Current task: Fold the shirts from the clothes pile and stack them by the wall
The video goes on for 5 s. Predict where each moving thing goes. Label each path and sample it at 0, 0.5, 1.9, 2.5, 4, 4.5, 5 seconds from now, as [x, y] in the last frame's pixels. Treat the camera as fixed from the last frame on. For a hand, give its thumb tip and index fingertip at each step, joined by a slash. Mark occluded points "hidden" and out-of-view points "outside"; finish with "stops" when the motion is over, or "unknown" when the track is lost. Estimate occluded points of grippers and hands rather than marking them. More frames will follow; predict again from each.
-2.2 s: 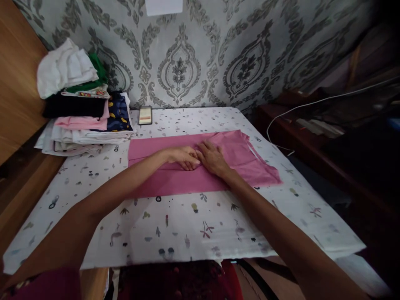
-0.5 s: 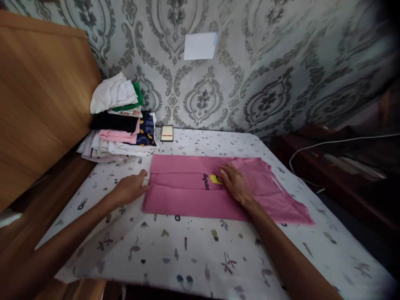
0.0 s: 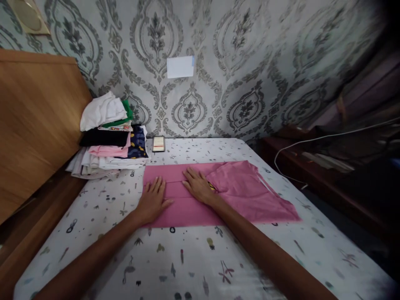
pink T-shirt: [216, 193] [211, 194] [230, 197] [232, 196] stops
left hand: [173, 200]/[167, 182] [147, 166]/[148, 167] [202, 168]/[202, 166] [201, 177]/[202, 173] [184, 163]/[182, 163] [183, 166]/[182, 165] [185, 194]/[187, 196]
right hand: [184, 182]/[183, 172] [139, 224]/[147, 212] [217, 213]/[218, 213] [227, 213]/[221, 205] [197, 175]/[195, 168] [197, 175]/[194, 169] [196, 183]/[190, 181]

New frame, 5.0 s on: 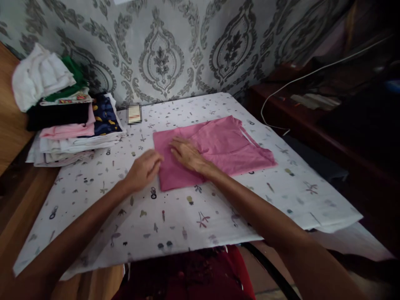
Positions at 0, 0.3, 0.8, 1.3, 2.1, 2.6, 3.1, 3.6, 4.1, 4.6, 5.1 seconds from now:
pink T-shirt: [209, 152] [208, 154] [211, 153] [211, 156] [205, 152] [232, 146] [242, 148] [244, 150] [240, 145] [227, 155] [228, 153]
left hand: [159, 162]/[163, 164] [159, 208]/[175, 196] [152, 207]/[164, 193] [148, 180]/[150, 179] [160, 130]/[157, 132] [196, 104]/[193, 101] [243, 109]/[241, 110] [251, 115]/[248, 116] [253, 159]/[252, 143] [234, 131]/[234, 130] [213, 116]/[207, 118]
right hand: [172, 149]/[168, 148] [167, 167]/[164, 160] [167, 169]/[164, 161] [163, 175]/[165, 174] [176, 186]/[170, 183] [238, 168]/[242, 166] [293, 158]/[293, 159] [291, 156]/[294, 159] [256, 131]/[246, 129] [224, 122]/[222, 117] [223, 122]/[221, 118]

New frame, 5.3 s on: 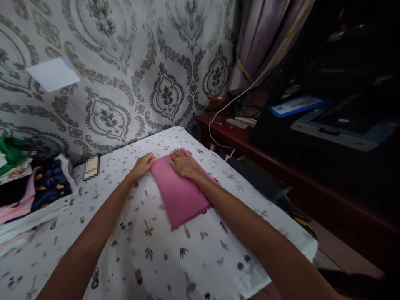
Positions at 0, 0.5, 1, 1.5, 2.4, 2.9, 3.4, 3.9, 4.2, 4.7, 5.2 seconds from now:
pink T-shirt: [182, 188] [179, 184] [181, 184] [181, 184] [182, 186] [160, 197] [158, 142] [164, 136] stops
left hand: [156, 158]/[154, 161] [162, 189]/[165, 189] [169, 235]/[179, 219] [171, 242]/[177, 232] [160, 210]/[156, 212] [143, 212]/[140, 207] [136, 148]/[136, 138] [147, 143]/[142, 139] [148, 141]/[144, 141] [151, 137]/[147, 136] [147, 148]/[140, 145]
right hand: [170, 159]/[170, 154] [170, 160]/[170, 155] [170, 160]/[169, 155] [170, 160]/[170, 156] [176, 158]/[178, 155] [178, 167]/[182, 166] [179, 126]/[180, 126] [184, 130]/[184, 128] [186, 126]/[186, 124] [176, 132]/[175, 131] [174, 133]/[175, 133]

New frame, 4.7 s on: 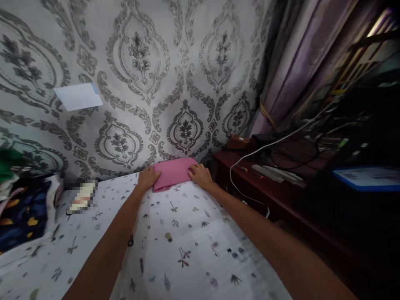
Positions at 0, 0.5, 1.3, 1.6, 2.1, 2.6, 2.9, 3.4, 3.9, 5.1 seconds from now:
left hand: [159, 170]/[155, 167] [151, 184]/[145, 177] outside/[7, 231] outside outside outside outside outside unknown
right hand: [189, 171]/[188, 169] [187, 171]/[187, 170] [97, 272]/[92, 260] [36, 282]/[34, 266] [41, 276]/[43, 263] [40, 274]/[40, 265] [43, 272]/[41, 267] [43, 273]/[34, 272] [41, 274]/[33, 273] [37, 275]/[32, 276]

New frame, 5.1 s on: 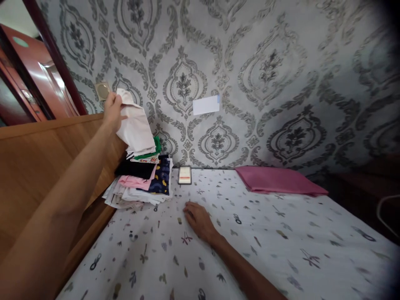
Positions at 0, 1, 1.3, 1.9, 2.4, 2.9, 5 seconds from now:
white T-shirt with black logo: [134, 125] [199, 245] [224, 261] [209, 232] [217, 271] outside outside
left hand: [120, 96]/[120, 100] [190, 198]/[190, 194] [180, 274]/[180, 263] [175, 226]/[166, 220] [164, 265]/[164, 246] [162, 265]/[161, 261] outside
right hand: [187, 214]/[182, 213] [215, 203]/[210, 200] [263, 225]/[257, 217] [248, 272]/[253, 243] outside/[295, 282] outside/[284, 295] unknown

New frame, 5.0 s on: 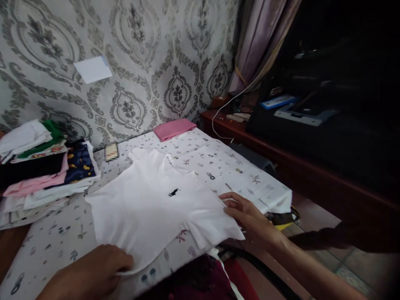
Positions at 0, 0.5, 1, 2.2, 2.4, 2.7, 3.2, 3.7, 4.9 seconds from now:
white T-shirt with black logo: [156, 204] [153, 211] [159, 211] [145, 211] [143, 211] [145, 210] [147, 209] [152, 211] [147, 208]
left hand: [112, 277]/[125, 283] [91, 213]/[84, 219] [86, 198]/[84, 197] [85, 199]/[87, 189] [94, 197]/[97, 188] [127, 200]/[127, 188] [100, 210]/[103, 196] [88, 195]/[89, 193] [184, 231]/[188, 207]

